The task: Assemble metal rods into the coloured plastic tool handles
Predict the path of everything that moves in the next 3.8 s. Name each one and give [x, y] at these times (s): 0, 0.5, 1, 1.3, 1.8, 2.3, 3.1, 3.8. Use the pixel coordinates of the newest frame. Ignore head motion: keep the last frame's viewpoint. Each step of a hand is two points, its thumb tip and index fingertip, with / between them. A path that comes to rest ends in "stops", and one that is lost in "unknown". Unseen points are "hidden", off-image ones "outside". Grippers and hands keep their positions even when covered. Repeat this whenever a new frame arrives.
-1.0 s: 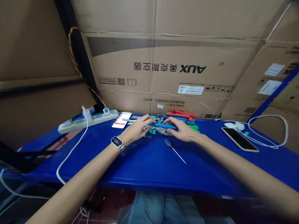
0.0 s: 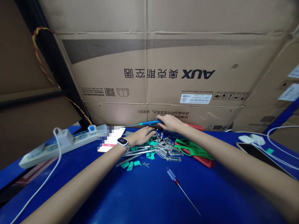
assembled blue handle with metal rod: [149, 123] [149, 127] [149, 143] stops
blue plastic handle half-shell: hidden hidden hidden hidden [175, 138] [187, 143] [177, 136] [159, 180]
left hand: [155, 133]/[156, 132] [159, 138]/[160, 136] [159, 135]/[161, 135] [164, 136]/[165, 136] [167, 136]/[167, 136] [182, 151]/[181, 147] [170, 136]/[170, 133] [153, 187]/[145, 181]
right hand: [159, 124]/[158, 122] [158, 128]/[158, 126] [164, 128]/[159, 127] [170, 134]/[167, 131] [187, 138]/[176, 133] [196, 155]/[192, 146] [182, 141]/[181, 138] [157, 188]/[155, 176]

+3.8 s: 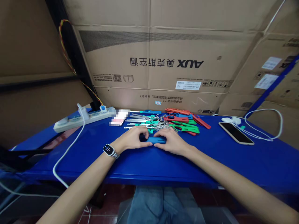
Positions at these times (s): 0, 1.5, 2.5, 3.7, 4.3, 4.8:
blue plastic handle half-shell: [156, 140] [151, 146] stops
left hand: [152, 143]/[146, 140] [148, 157]/[142, 150] [150, 129]/[149, 128] [147, 123]/[150, 119] [146, 122]/[148, 122] [148, 126]/[148, 125]
right hand: [155, 145]/[153, 138] [158, 141]/[160, 139] [164, 121]/[165, 123] [164, 125]/[160, 115] [163, 128]/[159, 122] [162, 129]/[161, 129]

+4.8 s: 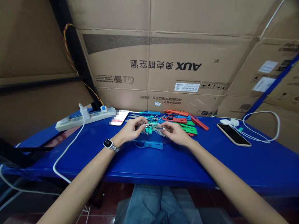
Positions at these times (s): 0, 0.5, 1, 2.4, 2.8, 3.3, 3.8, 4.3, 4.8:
metal rod with green collar and wire: hidden [142, 125] [142, 129] [117, 139] [119, 136] [121, 133] stops
left hand: [147, 126]/[147, 125] [145, 125]/[147, 125] [145, 131]/[147, 131] [148, 143]/[150, 142] [146, 145]/[147, 146] [145, 143]/[145, 147] [143, 146]/[145, 149] [145, 148]/[142, 146] [147, 149]/[142, 148]
right hand: [161, 130]/[160, 129] [158, 133]/[159, 138] [162, 128]/[161, 126] [150, 143]/[150, 143] [152, 141]/[150, 143] stops

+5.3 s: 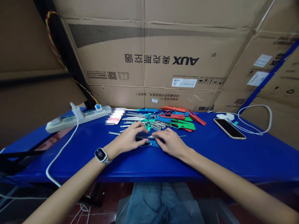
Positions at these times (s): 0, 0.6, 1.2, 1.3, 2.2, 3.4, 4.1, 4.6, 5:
metal rod with green collar and wire: [117, 134] [119, 135] [119, 135] [119, 135] [117, 137] [112, 140] [113, 138] [110, 138] [108, 138]
left hand: [148, 139]/[149, 134] [150, 145]/[150, 141] [150, 145]/[152, 145] [151, 146]/[152, 144] [145, 136]/[146, 138] [144, 136]/[144, 139] [145, 136]/[146, 139] [146, 135]/[144, 139] [143, 135]/[142, 139]
right hand: [157, 138]/[152, 137] [159, 143]/[156, 145] [161, 143]/[156, 145] [161, 142]/[157, 145] [150, 137]/[149, 138] [152, 136]/[150, 139] stops

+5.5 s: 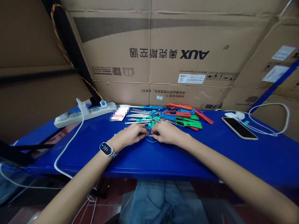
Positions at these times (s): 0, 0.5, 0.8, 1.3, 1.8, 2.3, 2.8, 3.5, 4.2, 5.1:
metal rod with green collar and wire: [116, 134] [114, 137] [138, 135] [138, 135] [119, 135] [119, 135] [138, 135] [137, 137] stops
right hand: [154, 135]/[152, 137] [154, 135]/[152, 137] [155, 135]/[154, 136] [157, 134]/[156, 136] [157, 135]/[156, 136] [157, 134]/[156, 136] [154, 134]/[153, 134] [147, 137]/[148, 138] [153, 137]/[148, 138] [148, 139]/[150, 140]

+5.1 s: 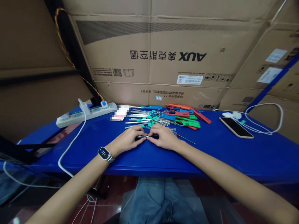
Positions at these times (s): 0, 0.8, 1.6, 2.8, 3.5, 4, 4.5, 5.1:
blue plastic handle half-shell: [150, 138] [164, 138] [155, 138] stops
metal rod with green collar and wire: [139, 138] [132, 131] [127, 136] stops
left hand: [146, 137]/[148, 138] [150, 135]/[152, 131] [159, 142]/[158, 135] [158, 141]/[155, 135] [159, 140]/[153, 135] [155, 136]/[156, 137] [152, 133]/[153, 136] [152, 134]/[153, 137]
right hand: [148, 138]/[150, 139] [168, 123]/[165, 124] [159, 135]/[158, 136] [160, 134]/[158, 134] [158, 134]/[157, 135] [159, 133]/[158, 135] stops

